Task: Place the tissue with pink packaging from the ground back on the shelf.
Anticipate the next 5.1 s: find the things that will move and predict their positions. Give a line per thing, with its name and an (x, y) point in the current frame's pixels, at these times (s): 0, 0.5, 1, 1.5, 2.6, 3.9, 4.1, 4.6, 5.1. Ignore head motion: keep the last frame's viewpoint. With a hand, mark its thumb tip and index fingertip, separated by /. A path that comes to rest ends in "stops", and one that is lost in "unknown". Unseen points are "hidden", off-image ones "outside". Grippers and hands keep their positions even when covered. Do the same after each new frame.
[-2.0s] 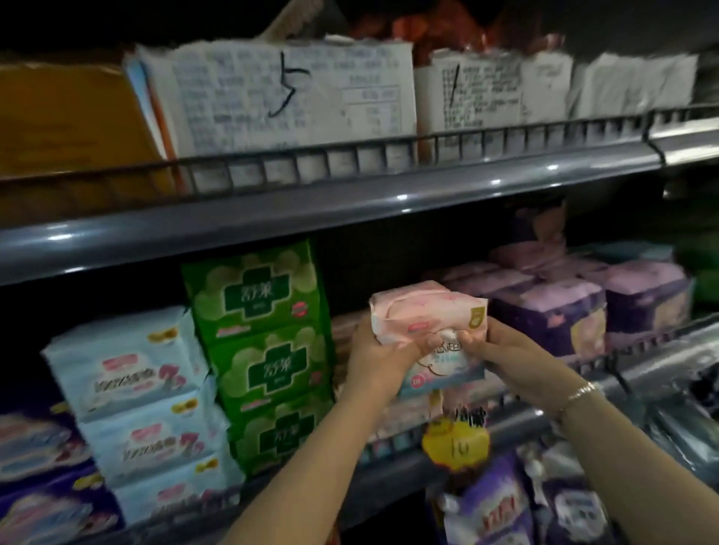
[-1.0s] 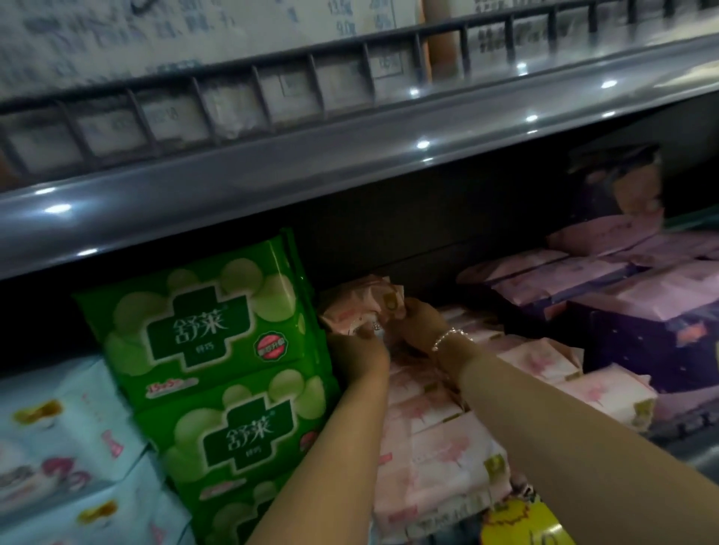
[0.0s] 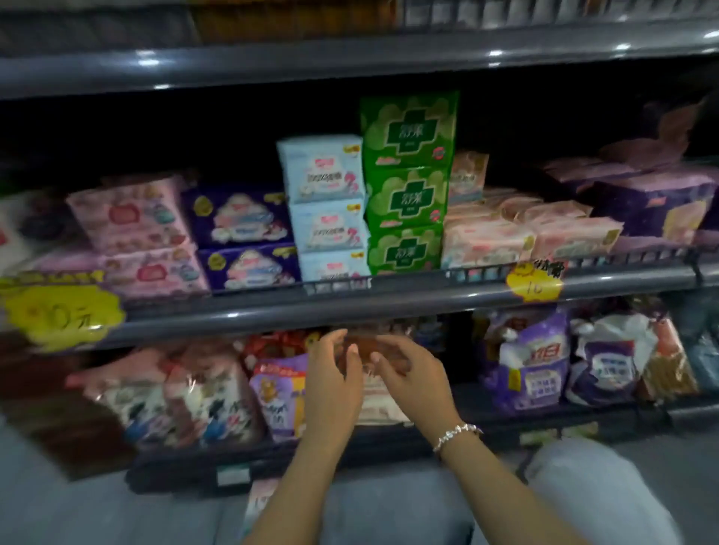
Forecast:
pair of pink and blue tissue packs: (263, 497) (263, 497) (263, 497) (261, 500) (287, 490) (544, 193) (506, 185) (479, 190) (478, 194)
left hand: (351, 343)/(345, 326) (264, 494)/(262, 488) (250, 522)/(236, 521) (264, 508)/(265, 504) (296, 502)/(276, 490) (558, 218)/(528, 171) (519, 204)/(476, 157) (481, 202)/(459, 199) (466, 212)/(457, 195)
right hand: (369, 355)/(372, 340) (293, 503)/(297, 487) (281, 529)/(294, 512) (276, 520)/(285, 502) (292, 484)/(314, 454) (545, 223)/(543, 179) (514, 207)/(517, 173) (487, 197)/(488, 199) (488, 200)/(503, 204)

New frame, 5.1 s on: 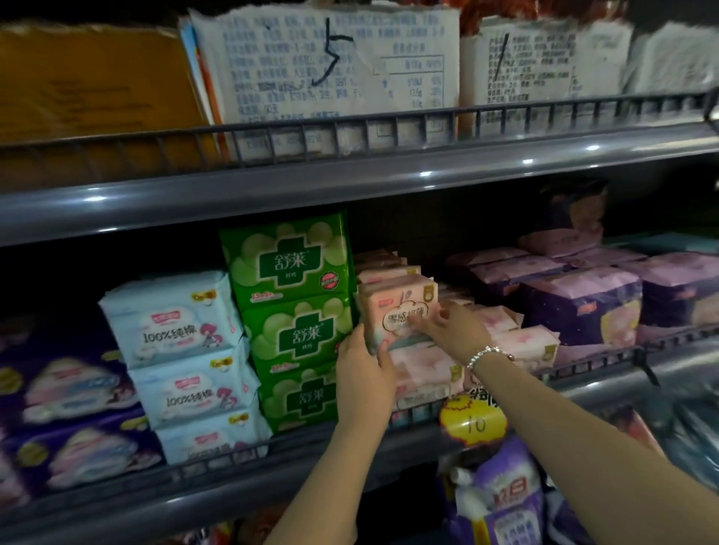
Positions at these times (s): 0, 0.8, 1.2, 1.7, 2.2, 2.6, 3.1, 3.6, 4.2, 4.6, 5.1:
pink and blue tissue pack: outside outside outside outside outside outside outside outside (249, 493) (223, 502) outside
left hand: (382, 343)/(371, 318) outside outside outside outside outside outside outside outside outside outside
right hand: (411, 317)/(433, 315) outside outside outside outside outside outside outside outside/(220, 507) outside/(179, 505) outside

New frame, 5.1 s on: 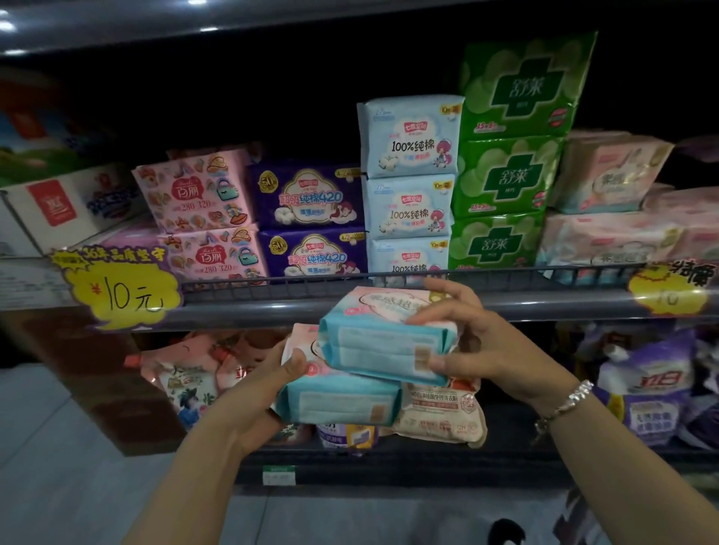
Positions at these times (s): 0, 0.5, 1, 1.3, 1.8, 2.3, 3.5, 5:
pair of pink and blue tissue packs: (615, 174) (615, 174) (615, 174) (615, 174) (615, 174) (615, 174) (613, 169) (620, 151)
pink and blue tissue pack: (388, 335) (365, 363) (444, 331) (678, 271) outside outside outside (715, 145)
pink and blue tissue pack: (331, 388) (341, 424) (425, 390) (559, 292) outside (690, 122) (649, 153) (665, 126)
left hand: (308, 367)/(328, 339) (282, 335)/(343, 349) (424, 348)/(397, 312) (634, 297)/(550, 253) outside/(716, 109) (709, 164)/(664, 146) (605, 192)/(621, 134) (645, 224)/(630, 174)
right hand: (431, 370)/(410, 329) (382, 385)/(393, 380) (458, 327)/(448, 295) (655, 284)/(603, 268) outside (704, 156)/(716, 124) (682, 180)/(655, 137) (678, 211)/(683, 182)

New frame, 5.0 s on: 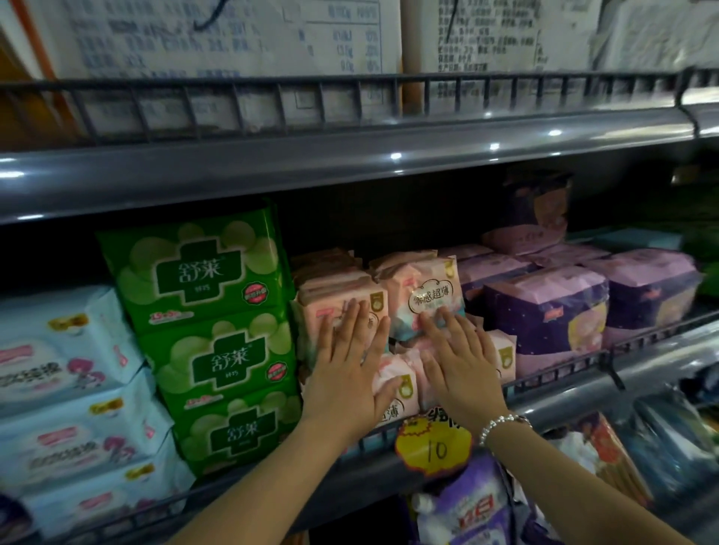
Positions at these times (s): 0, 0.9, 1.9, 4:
pink and blue tissue packs: (326, 264) (326, 264) (326, 264) (351, 267)
pair of pink and blue tissue packs: (340, 315) (346, 328) (351, 353) (356, 340)
pink and blue tissue pack: (425, 297) (429, 301) (459, 323) (440, 333)
pink and blue tissue pack: (399, 264) (390, 277) (411, 293) (395, 287)
left hand: (397, 376)/(376, 318) (366, 344)/(341, 305) (396, 352)/(370, 285) (336, 253)/(329, 252)
right hand: (427, 350)/(428, 314) (412, 310)/(405, 268) (430, 324)/(414, 266) (406, 262)/(401, 272)

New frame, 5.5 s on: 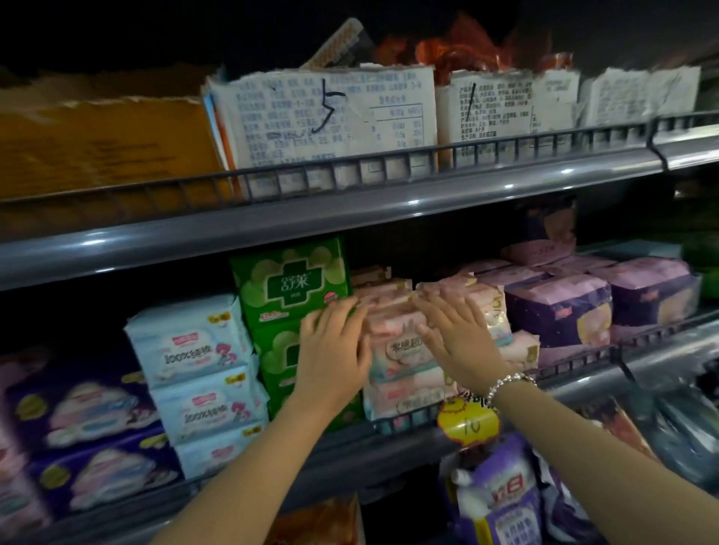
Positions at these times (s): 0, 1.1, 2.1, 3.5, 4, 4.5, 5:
left hand: (369, 333)/(364, 304) (295, 352)/(269, 307) (204, 409)/(167, 335) (81, 461)/(46, 369) outside outside outside
right hand: (422, 324)/(411, 295) (326, 349)/(315, 280) (217, 397)/(206, 324) (104, 449)/(84, 363) (42, 430)/(53, 364) outside outside

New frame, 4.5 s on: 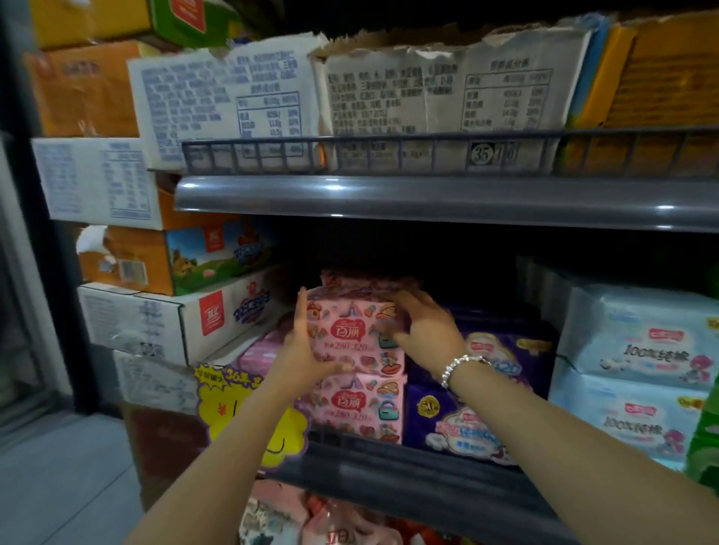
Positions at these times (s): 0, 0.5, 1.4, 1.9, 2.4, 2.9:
left hand: (352, 367)/(299, 287) (334, 366)/(285, 289) (319, 369)/(290, 310) (342, 374)/(294, 298) (350, 362)/(287, 295) (437, 385)/(441, 333)
right hand: (374, 323)/(382, 295) (379, 308)/(388, 297) (373, 316)/(384, 296) (371, 316)/(388, 297) (377, 331)/(383, 295) (476, 354)/(466, 317)

